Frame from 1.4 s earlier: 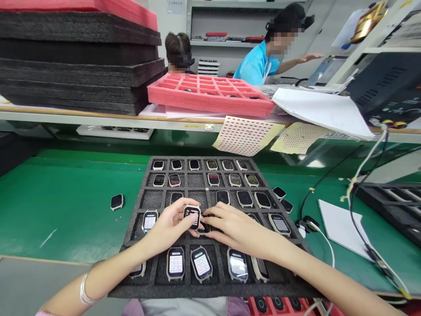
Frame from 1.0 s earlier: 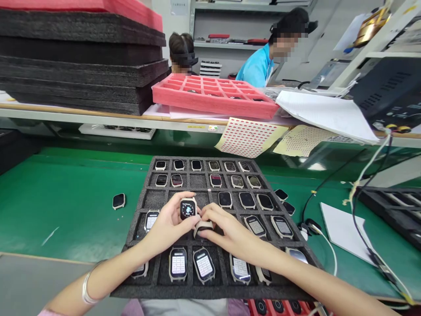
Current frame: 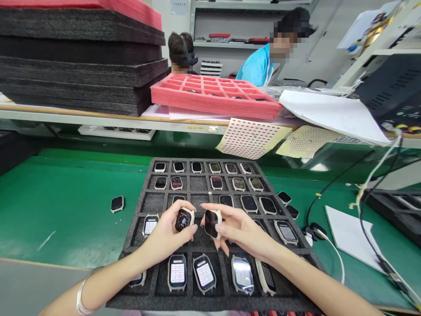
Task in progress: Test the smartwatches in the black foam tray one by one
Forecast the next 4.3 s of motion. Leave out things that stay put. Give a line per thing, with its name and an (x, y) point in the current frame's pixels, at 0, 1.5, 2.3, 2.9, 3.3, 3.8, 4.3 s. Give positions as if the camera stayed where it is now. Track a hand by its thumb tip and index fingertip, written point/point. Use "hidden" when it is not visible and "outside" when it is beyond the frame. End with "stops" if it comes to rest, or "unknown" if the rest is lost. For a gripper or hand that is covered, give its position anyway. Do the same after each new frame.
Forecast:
left hand: (196, 224)/(195, 211) (189, 225)/(193, 212) (194, 221)/(193, 200) (189, 216)/(197, 201) (197, 228)/(198, 210) (193, 227)/(196, 213) (189, 227)/(196, 216)
right hand: (215, 226)/(201, 205) (213, 231)/(198, 210) (214, 222)/(202, 203) (218, 214)/(208, 197) (217, 220)/(205, 202) (216, 226)/(204, 206) (216, 231)/(202, 210)

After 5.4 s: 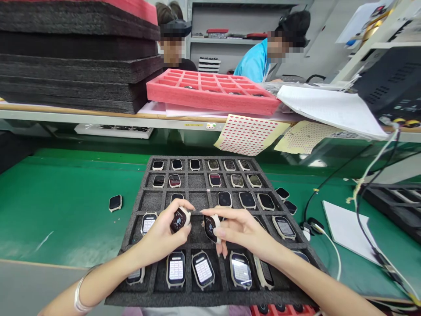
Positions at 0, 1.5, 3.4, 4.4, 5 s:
silver square smartwatch: (180, 219) (189, 218) (182, 210) (187, 196) (183, 199)
silver square smartwatch: (224, 199) (224, 199) (224, 199) (215, 177) (211, 190)
left hand: (186, 224)/(192, 211) (189, 215)/(198, 205) (189, 210)/(190, 197) (194, 199)/(195, 191) (192, 201)/(192, 194)
right hand: (214, 231)/(200, 213) (214, 215)/(203, 200) (228, 192)/(224, 198) (216, 179)/(209, 171) (219, 192)/(204, 179)

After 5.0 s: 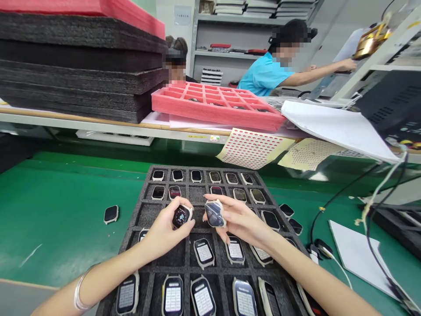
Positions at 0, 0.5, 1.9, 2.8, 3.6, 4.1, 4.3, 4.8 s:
silver square smartwatch: (214, 213) (215, 219) (214, 223) (214, 215) (214, 216) (211, 222) stops
left hand: (192, 219)/(192, 211) (189, 228)/(192, 222) (188, 226)/(190, 219) (192, 222)/(195, 198) (193, 221)/(195, 204) (191, 227)/(194, 211) (191, 225)/(194, 211) (188, 227)/(193, 216)
right hand: (221, 213)/(205, 196) (220, 219)/(205, 203) (217, 227)/(203, 208) (218, 217)/(208, 202) (218, 218)/(207, 195) (215, 226)/(203, 203) (215, 225)/(202, 205) (214, 227)/(202, 211)

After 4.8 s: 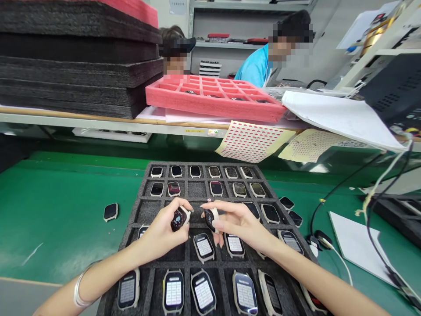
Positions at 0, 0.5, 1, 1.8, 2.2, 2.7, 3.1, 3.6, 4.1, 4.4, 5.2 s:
silver square smartwatch: (180, 219) (179, 216) (178, 216) (183, 215) (187, 213) (188, 214) (186, 210) (188, 213) (188, 215) (188, 216) (197, 209)
silver square smartwatch: (211, 219) (212, 217) (213, 218) (212, 214) (216, 210) (215, 213) (214, 212) (223, 210) stops
left hand: (187, 222)/(191, 211) (186, 221)/(191, 211) (186, 219)/(191, 207) (194, 224)/(193, 197) (187, 214)/(195, 198) (188, 214)/(197, 202) (188, 213)/(194, 197) (194, 212)/(196, 201) (194, 213)/(197, 203) (198, 229)/(197, 203) (207, 213)/(208, 201)
right hand: (213, 222)/(201, 206) (214, 222)/(201, 205) (214, 222)/(202, 205) (216, 215)/(204, 194) (217, 209)/(209, 196) (216, 211)/(206, 195) (212, 230)/(205, 195) (224, 218)/(217, 201) (244, 208)/(243, 205) (243, 210)/(246, 204) (240, 197)/(222, 179)

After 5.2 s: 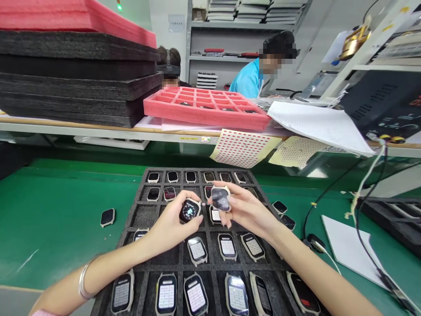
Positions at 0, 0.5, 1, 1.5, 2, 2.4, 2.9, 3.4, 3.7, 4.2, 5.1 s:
silver square smartwatch: (221, 198) (218, 207) (218, 209) (216, 211) (216, 212) (217, 213) (218, 210) (220, 210) (221, 211) (231, 211) (239, 217)
left hand: (199, 215)/(200, 203) (197, 222)/(198, 212) (195, 224)/(201, 212) (194, 224)/(202, 211) (195, 224)/(202, 211) (193, 220)/(199, 205) (198, 216)/(198, 194) (194, 213)/(201, 198) (194, 214)/(202, 199) (194, 213)/(199, 198) (198, 224)/(199, 207)
right hand: (227, 198)/(213, 182) (223, 210)/(208, 195) (223, 213)/(209, 196) (221, 214)/(207, 199) (220, 215)/(206, 200) (222, 214)/(207, 198) (224, 209)/(208, 196) (221, 211)/(210, 192) (221, 210)/(211, 193) (228, 222)/(222, 201) (257, 206)/(257, 207)

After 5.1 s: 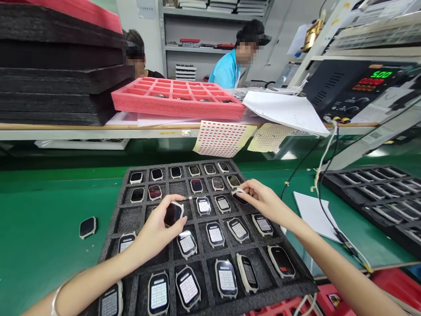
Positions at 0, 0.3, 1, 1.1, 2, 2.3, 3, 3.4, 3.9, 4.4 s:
silver square smartwatch: (239, 195) (217, 179) (203, 195) (203, 196) (200, 207) (200, 208) (200, 206) (200, 208) (203, 199) (205, 202)
left hand: (184, 217)/(184, 200) (178, 216)/(183, 199) (181, 211)/(181, 190) (181, 212)/(182, 191) (178, 221)/(182, 208) (178, 220)/(183, 208) (179, 216)/(182, 204) (180, 215)/(181, 201) (178, 206)/(185, 194) (178, 211)/(187, 196)
right hand: (238, 191)/(239, 192) (218, 171)/(214, 169) (210, 194)/(199, 182) (210, 195)/(197, 183) (207, 208)/(191, 195) (206, 208)/(190, 196) (204, 207)/(191, 195) (205, 209)/(192, 196) (205, 198)/(198, 181) (206, 200)/(197, 186)

